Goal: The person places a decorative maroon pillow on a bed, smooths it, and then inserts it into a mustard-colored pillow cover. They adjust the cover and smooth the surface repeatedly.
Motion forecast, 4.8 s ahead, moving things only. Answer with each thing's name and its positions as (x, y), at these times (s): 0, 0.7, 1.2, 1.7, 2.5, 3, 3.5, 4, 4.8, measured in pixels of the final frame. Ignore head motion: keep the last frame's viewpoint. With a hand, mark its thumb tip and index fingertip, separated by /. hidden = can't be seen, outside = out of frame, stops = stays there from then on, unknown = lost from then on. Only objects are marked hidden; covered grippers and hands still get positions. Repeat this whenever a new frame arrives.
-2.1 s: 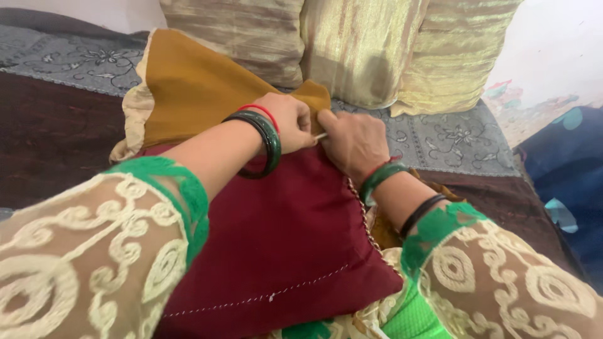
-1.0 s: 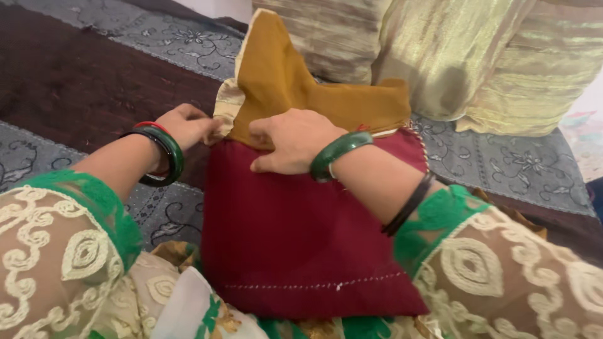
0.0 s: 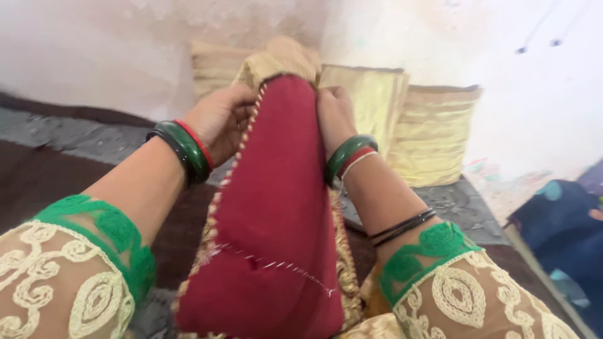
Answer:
maroon embroidered pillow: (273, 207) (323, 179) (325, 192) (305, 195) (299, 198) (317, 192) stops
mustard pillow cover: (281, 61) (322, 59) (315, 61) (280, 63) (288, 59) (297, 60) (313, 67) stops
left hand: (256, 95)/(270, 98) (319, 79)/(287, 80) (305, 79)/(296, 75) (272, 49)/(250, 47) (283, 77)/(265, 81) (290, 85)/(282, 79) (305, 90)/(292, 83) (296, 96)/(301, 91) (295, 94)/(288, 96)
right hand: (317, 82)/(307, 86) (332, 105)/(368, 88) (334, 109)/(344, 101) (297, 110)/(305, 92) (296, 110)/(322, 99) (326, 108)/(335, 104) (343, 111)/(350, 110) (344, 107)/(353, 110) (356, 108)/(361, 108)

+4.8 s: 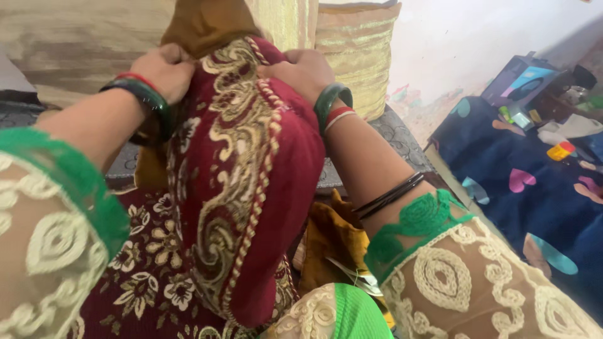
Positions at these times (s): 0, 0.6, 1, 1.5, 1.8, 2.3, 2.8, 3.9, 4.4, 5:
maroon embroidered pillow: (247, 174) (249, 176) (192, 199) (122, 245) (124, 265) (154, 250) (167, 244) (220, 281) (214, 275) (214, 271)
mustard pillow cover: (207, 28) (224, 20) (200, 18) (129, 109) (92, 161) (49, 167) (131, 128) (194, 174) (188, 178) (195, 159)
left hand: (194, 61)/(189, 64) (222, 45)/(193, 17) (193, 31)/(180, 4) (56, 143)/(44, 115) (61, 178)/(37, 128) (135, 173)/(124, 155) (147, 154)/(138, 156) (139, 161)/(71, 153) (99, 164)/(83, 148) (119, 176)/(91, 160)
right hand: (263, 70)/(273, 70) (253, 81)/(276, 67) (181, 102)/(197, 64) (35, 178)/(59, 143) (81, 237)/(78, 225) (157, 197)/(215, 175) (196, 189)/(207, 193) (252, 145)/(259, 158) (243, 157)/(263, 148) (286, 89)/(299, 87)

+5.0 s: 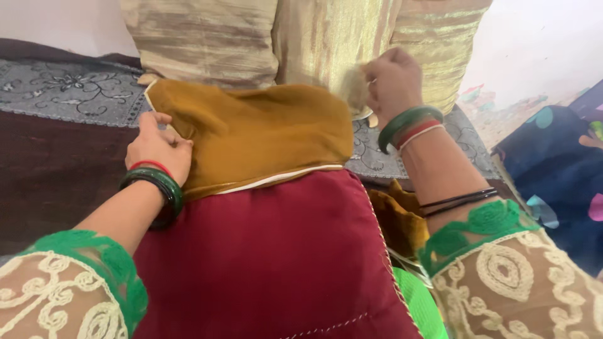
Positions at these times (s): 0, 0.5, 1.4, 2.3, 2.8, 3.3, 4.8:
mustard pillow cover: (259, 134) (250, 137) (265, 131) (235, 129) (259, 132) (237, 134) (207, 155)
left hand: (186, 142)/(162, 124) (158, 155)/(155, 156) (167, 140)/(186, 149) (158, 162)/(173, 173) (176, 216)/(178, 222) (165, 168)/(183, 171) (175, 179)/(183, 180)
right hand: (361, 71)/(374, 69) (214, 190)/(208, 158) (166, 174)/(175, 145) (163, 195)/(178, 194) (166, 173)/(176, 165) (187, 189)/(192, 187) (202, 143)/(214, 136)

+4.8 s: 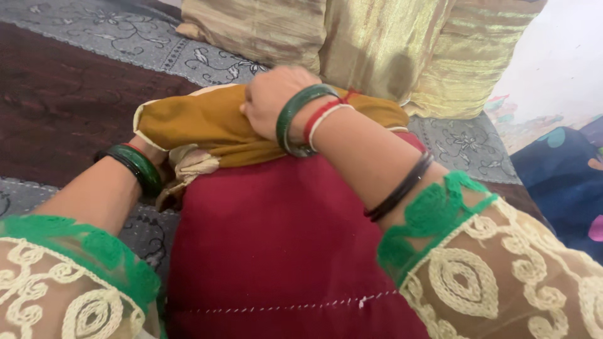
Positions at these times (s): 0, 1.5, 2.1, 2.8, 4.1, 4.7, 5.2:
maroon embroidered pillow: (287, 231) (310, 237) (295, 236) (301, 241) (337, 228) (327, 227) (332, 234)
mustard pillow cover: (236, 122) (295, 133) (274, 125) (271, 121) (287, 109) (294, 101) (302, 121)
left hand: (193, 144)/(198, 146) (225, 162)/(225, 156) (202, 120)/(206, 130) (216, 83)/(198, 51) (395, 138)/(378, 112) (409, 115)/(397, 107) (418, 166)/(410, 162)
right hand: (243, 107)/(254, 103) (343, 119)/(334, 119) (268, 115)/(272, 110) (278, 140)/(280, 133) (420, 151)/(394, 154) (398, 160)/(375, 150) (405, 129)/(389, 130)

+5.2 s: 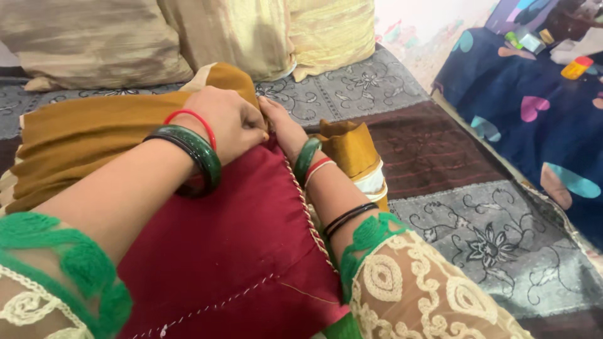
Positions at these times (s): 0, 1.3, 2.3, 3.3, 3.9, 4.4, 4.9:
maroon embroidered pillow: (212, 231) (202, 229) (184, 199) (84, 217) (84, 227) (85, 229) (105, 221)
mustard pillow cover: (122, 132) (201, 127) (134, 30) outside outside outside (47, 56)
left hand: (263, 134)/(260, 132) (210, 56)/(188, 51) outside outside outside outside (33, 87)/(30, 85)
right hand: (262, 99)/(247, 106) (273, 107)/(257, 108) (174, 59)/(183, 47) outside/(31, 67) outside (1, 142)/(46, 63) (44, 151)/(92, 74)

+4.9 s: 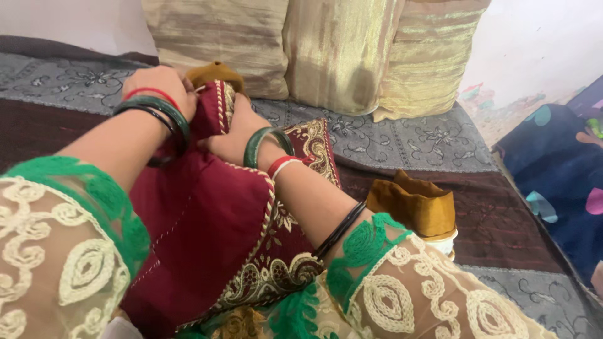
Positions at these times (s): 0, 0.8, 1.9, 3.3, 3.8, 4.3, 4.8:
maroon embroidered pillow: (212, 207) (190, 230) (266, 235) (280, 253) (277, 241) (269, 250) (256, 247)
mustard pillow cover: (212, 75) (214, 96) (266, 152) (242, 151) (273, 164) (257, 165) (248, 160)
left hand: (191, 95)/(187, 92) (210, 100)/(201, 104) (293, 140)/(274, 118) (342, 155)/(329, 130) (310, 139)/(293, 121) (280, 138)/(261, 131) (263, 141)/(253, 146)
right hand: (200, 144)/(239, 93) (205, 179)/(207, 116) (335, 180)/(326, 178) (358, 228)/(347, 227) (318, 186)/(329, 165) (317, 201)/(325, 201) (283, 167)/(286, 149)

